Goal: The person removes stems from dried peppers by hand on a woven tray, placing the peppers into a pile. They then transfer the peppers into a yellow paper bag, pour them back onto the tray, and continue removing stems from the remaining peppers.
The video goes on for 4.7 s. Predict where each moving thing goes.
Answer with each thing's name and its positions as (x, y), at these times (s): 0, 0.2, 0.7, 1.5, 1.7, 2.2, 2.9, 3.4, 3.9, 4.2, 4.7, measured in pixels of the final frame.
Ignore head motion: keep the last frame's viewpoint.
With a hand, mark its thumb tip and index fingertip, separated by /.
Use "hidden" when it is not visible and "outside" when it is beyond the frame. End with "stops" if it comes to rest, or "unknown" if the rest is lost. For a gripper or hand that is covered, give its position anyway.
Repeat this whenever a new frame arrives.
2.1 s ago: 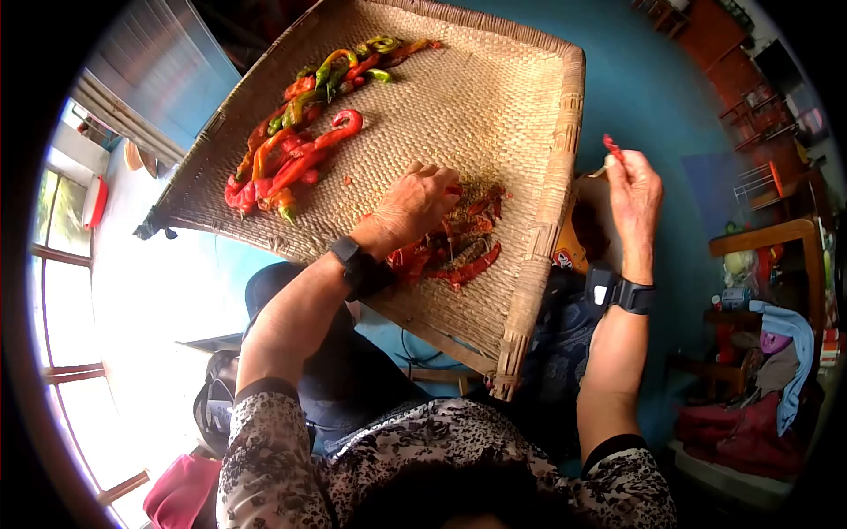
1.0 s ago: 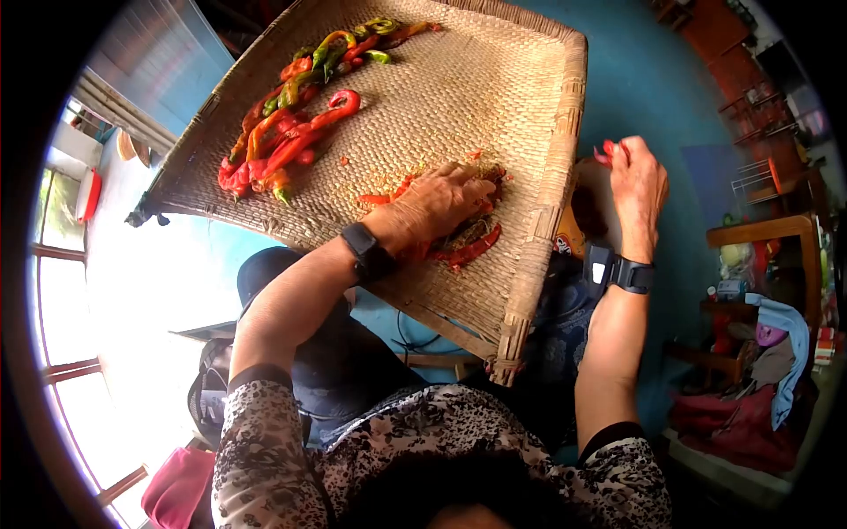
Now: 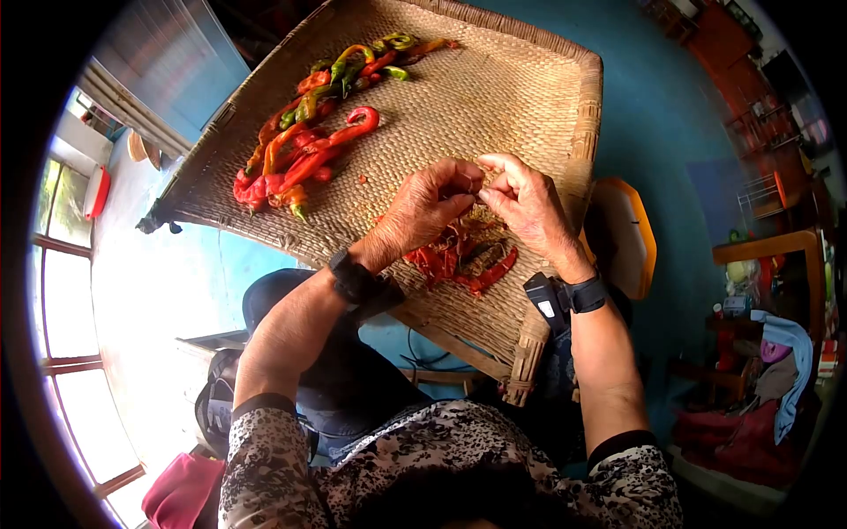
dark dried pepper piece: (476, 188) (458, 177) (506, 190) (481, 201) (481, 192) hidden hidden hidden hidden hidden hidden
brownish dried pepper: hidden hidden hidden hidden hidden hidden hidden hidden (507, 200) (528, 193) (644, 190)
left hand: (470, 198)/(476, 179) (456, 189)/(458, 156) (496, 195)/(504, 168) (477, 201)/(475, 194) (471, 197)/(470, 185) (447, 209)/(445, 205) (475, 198)/(469, 176) (487, 229)/(488, 219) (484, 207)/(485, 201) (502, 205)/(504, 198) (492, 237)/(507, 222)
right hand: (481, 191)/(482, 160) (504, 192)/(501, 166) (518, 197)/(521, 173) (500, 201)/(502, 174) (485, 199)/(487, 188) (624, 169)/(627, 160) (505, 193)/(505, 170) (499, 201)/(498, 190) (610, 177)/(622, 164) (517, 197)/(515, 177) (641, 181)/(650, 169)

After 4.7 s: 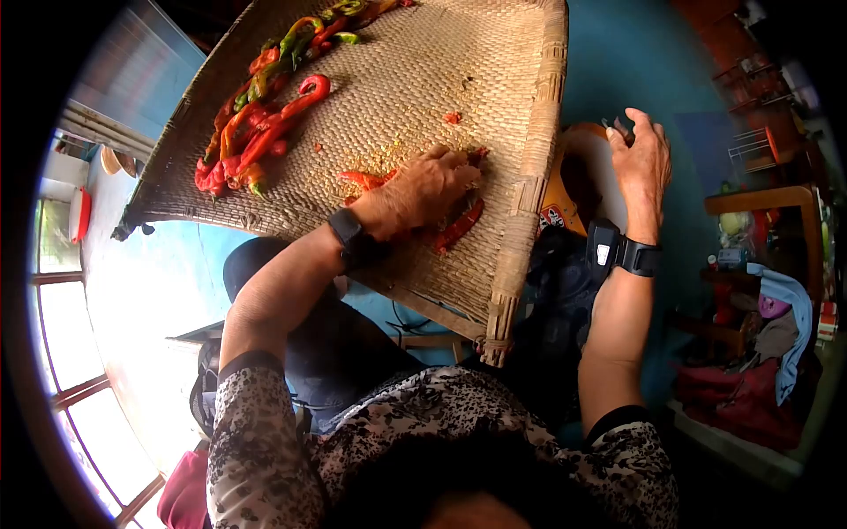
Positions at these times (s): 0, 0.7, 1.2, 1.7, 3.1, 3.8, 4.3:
orange-red dried pepper: hidden hidden hidden hidden hidden (429, 139) (602, 124)
left hand: (456, 190)/(472, 172) (374, 159)/(395, 145) (365, 174)/(387, 153) (406, 159)/(413, 149) (423, 171)/(430, 165) (406, 139)/(404, 137) (438, 176)/(461, 169)
right hand: (615, 120)/(625, 106) (479, 156)/(470, 154) (464, 159)/(464, 159) (592, 119)/(598, 98) (445, 174)/(456, 168) (438, 158)/(445, 141) (611, 115)/(617, 111)

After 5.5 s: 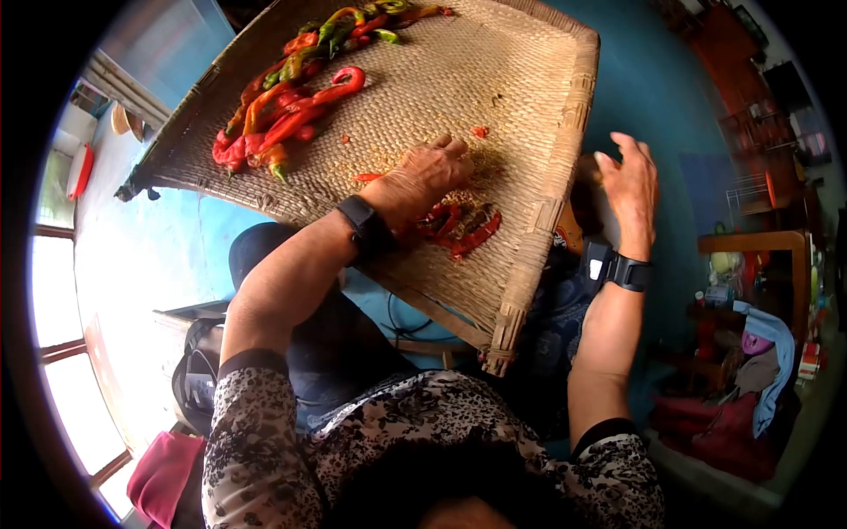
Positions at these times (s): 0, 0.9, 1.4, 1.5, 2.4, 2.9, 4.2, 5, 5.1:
slim orange-red dried pepper: (369, 177) (613, 138) hidden hidden hidden hidden hidden hidden hidden
curved dried red pepper: (476, 235) (476, 235) (476, 235) (476, 235) (473, 160) (526, 125) hidden hidden hidden
blackish dried pepper: hidden hidden hidden hidden hidden (442, 161) (431, 148) (471, 150) (466, 157)
left hand: (453, 176)/(468, 171) (430, 173)/(444, 170) (465, 161)/(462, 154) (459, 160)/(457, 151) (455, 175)/(460, 167) (437, 171)/(445, 153) (424, 157)/(435, 129) (467, 160)/(479, 139) (455, 150)/(467, 140)
right hand: (604, 147)/(617, 133) (618, 140)/(625, 145) (469, 161)/(476, 143) (467, 154)/(473, 142) (482, 165)/(477, 146) (528, 135)/(533, 137) (465, 167)/(462, 148) (478, 149)/(484, 142) (479, 142)/(485, 141)

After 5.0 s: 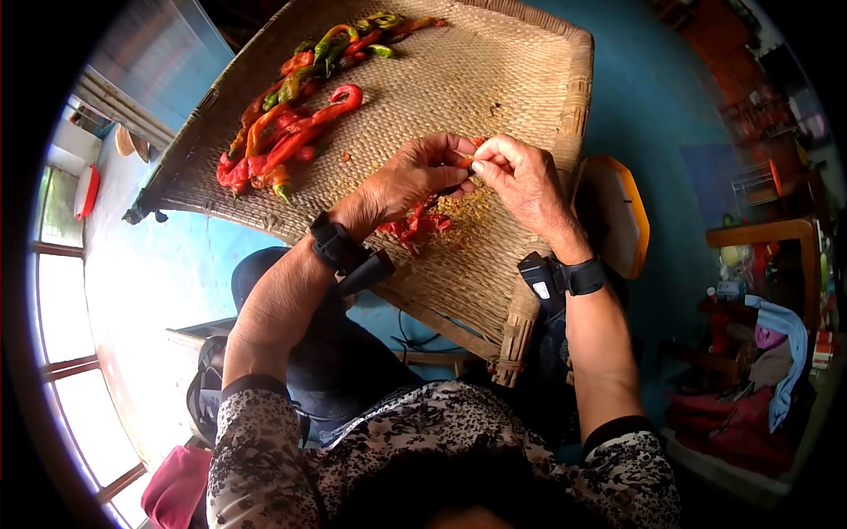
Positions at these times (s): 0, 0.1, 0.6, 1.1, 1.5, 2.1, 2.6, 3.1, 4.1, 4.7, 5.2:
left hand: (465, 173)/(476, 151) (453, 164)/(464, 152) (453, 163)/(456, 150) (461, 180)/(464, 166) (456, 192)/(455, 178) (422, 220)/(426, 206) (446, 179)/(449, 168) (443, 180)/(442, 162) (417, 195)/(418, 192) (441, 178)/(435, 163) (407, 213)/(410, 197)
right hand: (475, 162)/(481, 154) (476, 155)/(482, 153) (632, 157)/(640, 152) (443, 202)/(452, 186) (480, 175)/(482, 172) (616, 149)/(620, 142) (443, 194)/(445, 158) (439, 175)/(447, 162) (464, 208)/(462, 188) (449, 183)/(457, 179) (541, 169)/(540, 163)

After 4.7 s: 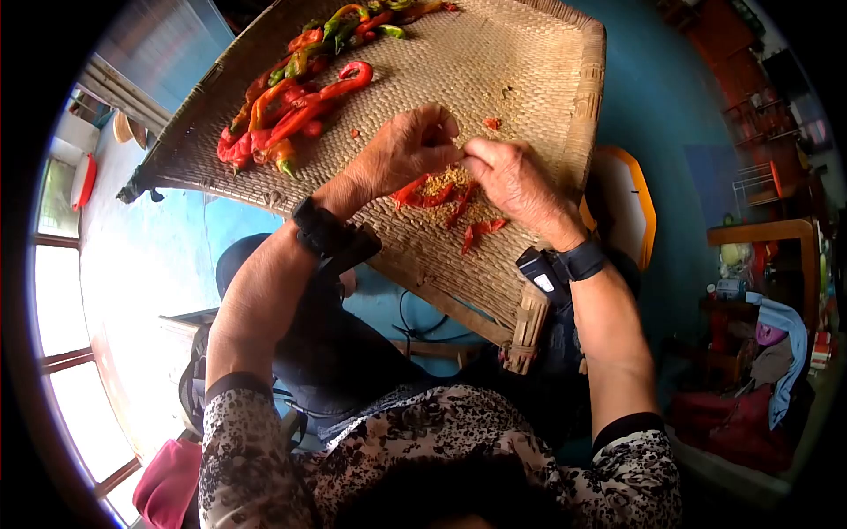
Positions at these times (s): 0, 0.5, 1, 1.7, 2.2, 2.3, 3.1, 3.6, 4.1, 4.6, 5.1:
heap of dried red peppers: hidden hidden hidden hidden hidden hidden hidden hidden hidden (606, 212) (583, 204)
long dried red pepper: (423, 196) (431, 188) (474, 167) (462, 167) (543, 134) (609, 125) hidden hidden hidden hidden hidden
thin dried red pepper: (461, 206) (461, 206) (461, 206) (461, 206) (461, 206) (471, 196) (555, 110) hidden hidden hidden hidden
bent dried red pepper: (480, 230) (480, 230) (480, 230) (480, 230) (480, 230) (480, 230) (480, 230) (504, 218) (533, 144) hidden hidden
left hand: (458, 152)/(451, 138) (418, 192)/(421, 175) (460, 174)/(464, 163) (456, 177)/(453, 168) (471, 201)/(455, 187) (469, 209)/(451, 195) (484, 208)/(468, 199) (490, 218)/(479, 211) (484, 161)/(481, 158) (484, 156)/(482, 154) (491, 161)/(492, 160)
right hand: (465, 159)/(473, 155) (560, 147)/(558, 142) (478, 172)/(474, 154) (514, 160)/(512, 125) (562, 120)/(571, 126) (623, 119)/(626, 127) (569, 103)/(573, 106) (582, 144)/(585, 131) (539, 133)/(544, 139) (681, 208)/(687, 203) (641, 234)/(639, 244)

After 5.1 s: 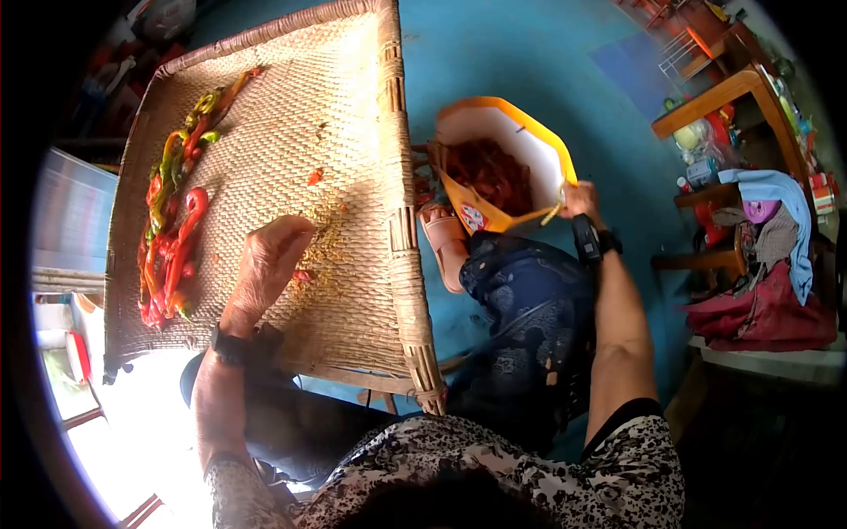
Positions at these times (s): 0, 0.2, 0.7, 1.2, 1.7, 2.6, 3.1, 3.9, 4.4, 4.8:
yellow paper bag: (503, 167) (517, 148) (390, 39) (274, 108) (312, 126) (112, 134) (227, 4) (501, 92) (543, 150) (550, 162)
heap of dried red peppers: (487, 176) (504, 149) (458, 40) hidden hidden (275, 212) (270, 172) stops
left hand: (306, 232)/(309, 229) (306, 230)/(308, 226) (271, 233)/(290, 210) (213, 165)/(240, 135) (224, 179)/(233, 150) (136, 155)/(150, 125) (115, 118)/(142, 53) (506, 165)/(507, 105) (203, 254)/(204, 238) (214, 252)/(214, 239)
right hand: (559, 179)/(563, 189) (582, 157)/(585, 165) (631, 29)/(638, 44) (232, 285)/(234, 248) outside unknown

